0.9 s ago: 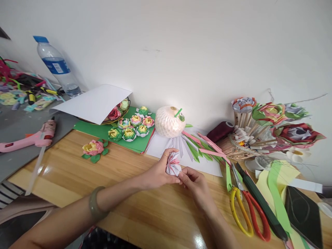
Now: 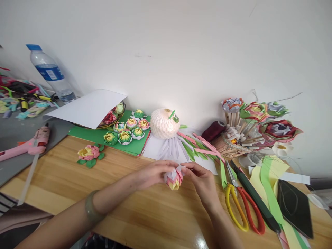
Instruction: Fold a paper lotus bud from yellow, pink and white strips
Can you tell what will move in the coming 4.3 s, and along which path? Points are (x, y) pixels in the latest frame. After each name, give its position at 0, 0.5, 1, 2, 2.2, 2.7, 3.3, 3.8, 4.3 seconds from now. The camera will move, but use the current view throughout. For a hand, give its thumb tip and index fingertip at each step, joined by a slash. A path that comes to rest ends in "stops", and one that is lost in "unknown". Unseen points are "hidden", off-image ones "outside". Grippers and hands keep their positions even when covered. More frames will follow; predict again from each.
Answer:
pink, white and yellow paper lotus bud: (174, 178) (176, 189) (173, 186) (171, 187) (170, 188) (167, 185) (172, 180) (173, 181) (171, 165)
left hand: (176, 169)/(180, 166) (176, 178)/(181, 180) (175, 176)/(178, 176) (175, 177)/(174, 175) (173, 178)/(173, 175) (169, 174)/(170, 174) (177, 173)/(178, 164) (176, 204)/(184, 167) (170, 168)/(173, 160)
right hand: (182, 168)/(179, 167) (175, 170)/(174, 174) (175, 170)/(170, 169) (174, 174)/(178, 178) (173, 176)/(174, 179) (172, 175)/(170, 177) (181, 174)/(178, 175) (187, 181)/(181, 178) (180, 168)/(180, 177)

